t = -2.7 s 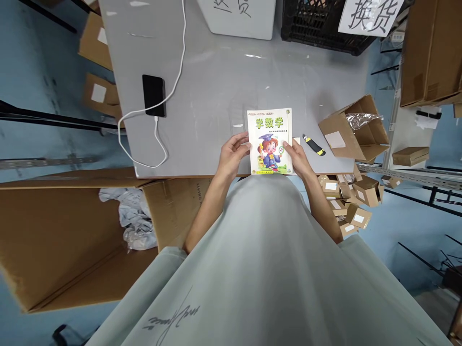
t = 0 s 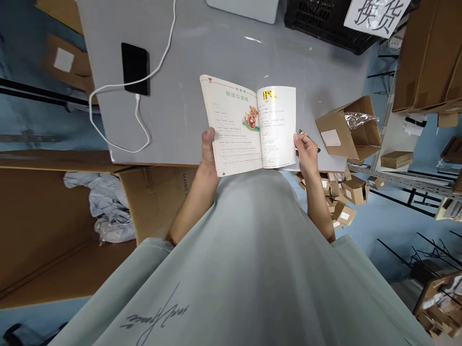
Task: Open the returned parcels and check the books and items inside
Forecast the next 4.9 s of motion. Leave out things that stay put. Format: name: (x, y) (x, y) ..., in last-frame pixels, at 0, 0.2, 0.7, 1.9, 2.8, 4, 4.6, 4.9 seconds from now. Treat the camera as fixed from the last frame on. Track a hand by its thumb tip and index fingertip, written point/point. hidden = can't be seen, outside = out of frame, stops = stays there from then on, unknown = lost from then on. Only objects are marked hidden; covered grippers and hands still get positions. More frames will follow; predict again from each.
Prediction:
children's math book with cartoon girl cover: (253, 127) (251, 127) (241, 120) (238, 115) (263, 123) (273, 128) (303, 56) outside
left hand: (213, 125)/(238, 113) (216, 131)/(228, 104) (206, 130)/(208, 81) (199, 117)/(210, 78) (235, 117)/(252, 119) (266, 117)/(258, 113) (312, 39)/(293, 51) outside
right hand: (296, 134)/(291, 140) (297, 134)/(291, 139) (294, 133)/(288, 139) (293, 130)/(285, 136) (285, 133)/(284, 141) (292, 134)/(290, 130) (330, 65)/(318, 71) outside

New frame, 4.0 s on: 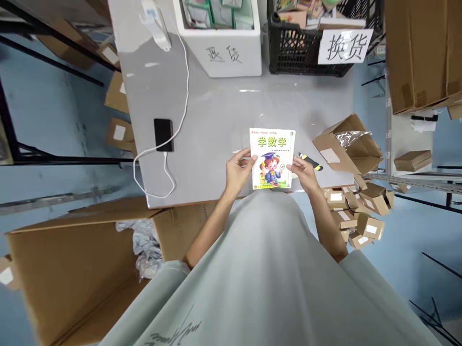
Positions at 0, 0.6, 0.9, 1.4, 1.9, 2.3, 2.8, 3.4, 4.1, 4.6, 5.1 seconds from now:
children's math book with cartoon girl cover: (272, 159) (287, 96) outside (299, 5) (299, 5) (299, 5) (299, 5) (299, 5) (299, 5) hidden hidden
paperback with orange title and food cover: hidden (289, 160) (289, 160) (287, 161) (282, 171) (268, 172) (244, 166) (242, 175) (255, 180) (249, 187) (233, 194)
left hand: (260, 158)/(255, 152) (286, 91)/(275, 99) (295, 10)/(284, 7) (267, 149)/(261, 148) (273, 175)/(268, 176) (260, 170)/(254, 166) (240, 165)/(242, 161) (238, 172)/(240, 168) (245, 173)/(247, 162) (233, 187)/(253, 162) (220, 181)/(238, 170)
right hand: (285, 166)/(285, 160) (305, 106)/(300, 108) (324, 22)/(326, 33) (291, 154)/(292, 154) (291, 174)/(293, 174) (282, 167)/(283, 165) (275, 165)/(275, 160) (273, 171)/(273, 166) (276, 171)/(278, 168) (260, 181)/(261, 175) (275, 179)/(276, 175)

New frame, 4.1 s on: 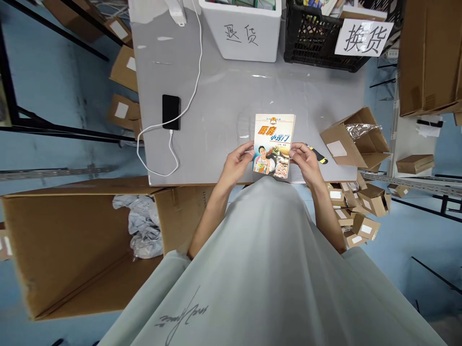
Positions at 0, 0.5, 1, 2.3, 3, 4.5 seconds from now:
paperback with orange title and food cover: (274, 146) (269, 148) (257, 153) (252, 159) (249, 154) (267, 152)
left hand: (255, 151)/(256, 143) (244, 161)/(262, 143) (231, 155)/(248, 149) (222, 161)/(249, 148) (227, 161)/(258, 149) (258, 156)/(260, 155)
right hand: (288, 150)/(289, 149) (273, 156)/(271, 154) (287, 156)/(286, 156) (275, 163)/(275, 164) (267, 162)/(268, 158) (279, 157)/(281, 150)

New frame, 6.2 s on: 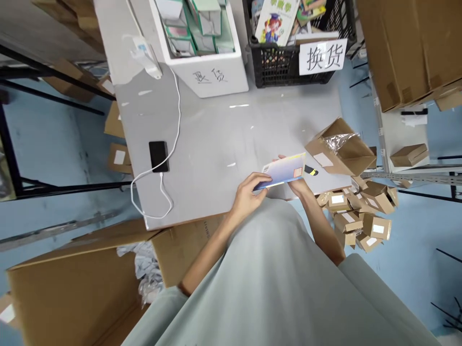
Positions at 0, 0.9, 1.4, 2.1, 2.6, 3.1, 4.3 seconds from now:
paperback with orange title and food cover: (282, 172) (281, 26) (281, 21) stops
left hand: (267, 186)/(272, 181) (287, 35)/(280, 25) (290, 149)/(285, 147) (296, 169)/(295, 162) (318, 132)/(314, 125) (328, 158)/(321, 152) (321, 150)/(323, 149)
right hand: (279, 167)/(278, 160) (324, 37)/(327, 45) (331, 134)/(324, 134) (351, 207)/(344, 202) (362, 169)/(356, 170) (357, 161)/(354, 158) (363, 150)/(355, 150)

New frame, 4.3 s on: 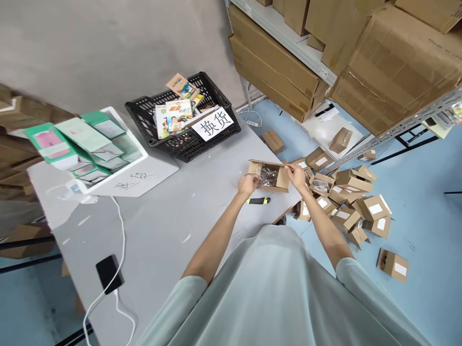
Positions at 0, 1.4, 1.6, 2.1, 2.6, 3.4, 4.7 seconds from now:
opened cardboard box with plastic wrap: (269, 176) (290, 180) (316, 187) (377, 194) (373, 179) hidden hidden
left hand: (257, 182)/(260, 180) (276, 179)/(270, 170) (303, 182)/(302, 174) (360, 188)/(362, 177) (309, 196)/(309, 191) (196, 308)/(205, 300) outside
right hand: (285, 165)/(284, 166) (308, 186)/(306, 180) (332, 198)/(333, 195) (389, 214)/(391, 213) (348, 201)/(343, 201) (223, 244)/(226, 236) outside

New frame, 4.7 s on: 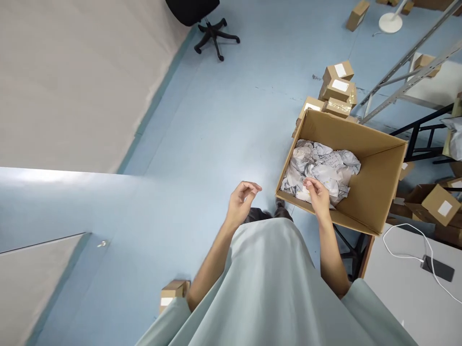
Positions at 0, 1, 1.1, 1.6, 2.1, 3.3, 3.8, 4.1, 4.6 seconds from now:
sealed cardboard parcel with white label: (339, 73) (339, 73) (339, 73) (339, 73) (339, 73) (339, 73) (325, 78) (327, 73) (335, 22)
left hand: (256, 190)/(253, 192) (230, 70)/(228, 77) (242, 65)/(240, 72) (287, 27)/(280, 39) outside/(307, 9) (344, 48)/(343, 50) (335, 73)/(333, 74) (338, 68)/(333, 71) (346, 10)/(341, 26)
right hand: (308, 182)/(304, 180) (260, 98)/(263, 107) (267, 92)/(270, 101) (307, 40)/(302, 55) (325, 12)/(319, 33) (329, 57)/(325, 61) (317, 77)/(314, 82) (321, 73)/(318, 80) (330, 12)/(323, 37)

